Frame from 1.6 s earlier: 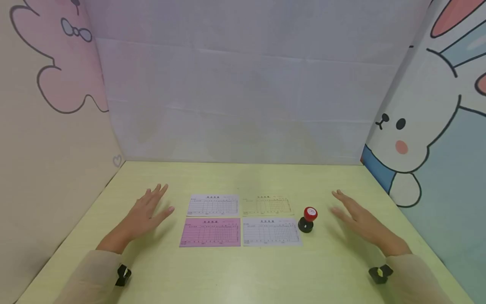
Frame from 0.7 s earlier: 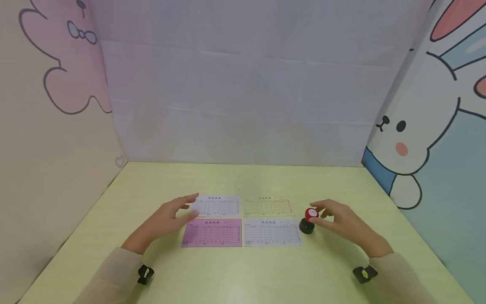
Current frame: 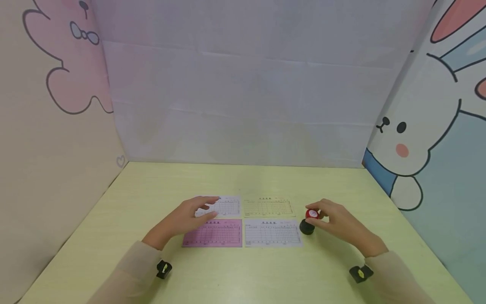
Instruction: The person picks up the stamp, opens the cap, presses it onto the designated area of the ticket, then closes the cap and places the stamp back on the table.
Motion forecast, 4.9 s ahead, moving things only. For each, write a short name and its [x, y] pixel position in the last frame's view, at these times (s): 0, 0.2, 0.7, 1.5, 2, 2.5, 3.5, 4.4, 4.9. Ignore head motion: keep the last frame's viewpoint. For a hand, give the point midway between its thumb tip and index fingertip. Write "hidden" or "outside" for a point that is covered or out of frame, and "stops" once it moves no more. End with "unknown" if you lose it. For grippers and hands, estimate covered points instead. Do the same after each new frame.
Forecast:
red and black stamp: [310, 220] [310, 221] [307, 218] [287, 212] [279, 212] [275, 211] stops
round black stamp cap: hidden hidden hidden [274, 213] [267, 212] [261, 210] [260, 209] stops
left hand: [217, 206] [221, 207] [234, 208] [254, 211] [262, 211] [264, 210] [263, 210] stops
right hand: [305, 216] [307, 216] [307, 214] [296, 208] [288, 211] [283, 210] [279, 207] stops

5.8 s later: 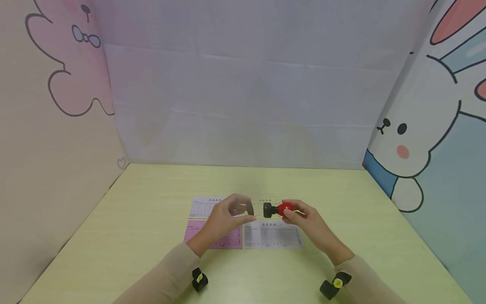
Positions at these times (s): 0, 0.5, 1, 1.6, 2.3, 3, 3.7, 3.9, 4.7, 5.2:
round black stamp cap: [250, 209] [246, 208] [239, 207] [221, 203] [185, 199] [173, 208] [168, 212] [166, 213] [166, 215] [166, 220]
left hand: [252, 210] [247, 209] [240, 209] [221, 205] [185, 198] [172, 206] [167, 212] [166, 214] [168, 212] [181, 204]

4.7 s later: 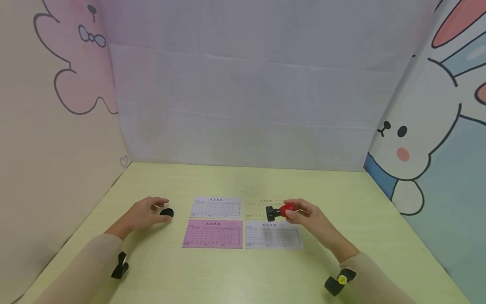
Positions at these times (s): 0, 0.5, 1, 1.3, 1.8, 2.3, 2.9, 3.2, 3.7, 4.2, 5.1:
red and black stamp: [280, 212] [279, 213] [280, 216] [282, 218] [282, 218] [280, 217] [268, 209] [261, 203] [246, 202] [238, 203] [232, 204]
left hand: [169, 211] [182, 203] [192, 203] [194, 204] stops
right hand: [283, 208] [282, 209] [283, 208] [283, 208] [281, 211] [277, 212] [267, 203] [260, 198] [243, 195] [234, 195] [227, 196]

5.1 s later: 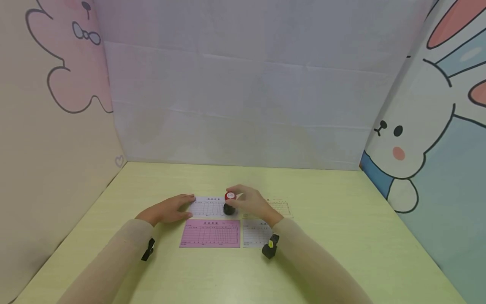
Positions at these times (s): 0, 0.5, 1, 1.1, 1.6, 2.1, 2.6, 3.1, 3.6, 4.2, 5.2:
red and black stamp: [229, 203] [229, 204] [229, 204] [229, 204] [229, 205] [229, 205] [228, 205] [228, 205] [229, 204] [229, 204] [241, 196]
right hand: [225, 196] [224, 195] [224, 197] [224, 197] [224, 197] [224, 197] [223, 197] [223, 197] [223, 197] [224, 195] [236, 187]

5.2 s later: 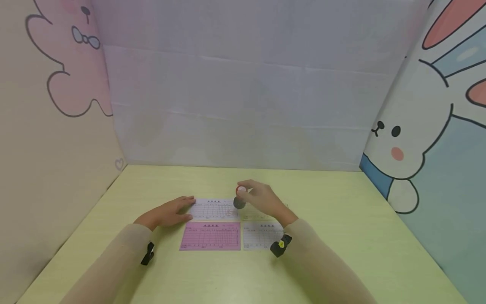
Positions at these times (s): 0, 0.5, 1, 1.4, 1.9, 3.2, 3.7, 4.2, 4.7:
red and black stamp: [241, 198] [250, 197] [265, 198] [273, 199] [281, 200] [287, 206] stops
left hand: [193, 208] [201, 203] [228, 204] [240, 206] [246, 209] [245, 211] unknown
right hand: [236, 189] [246, 189] [260, 190] [269, 191] [279, 195] [283, 199] stops

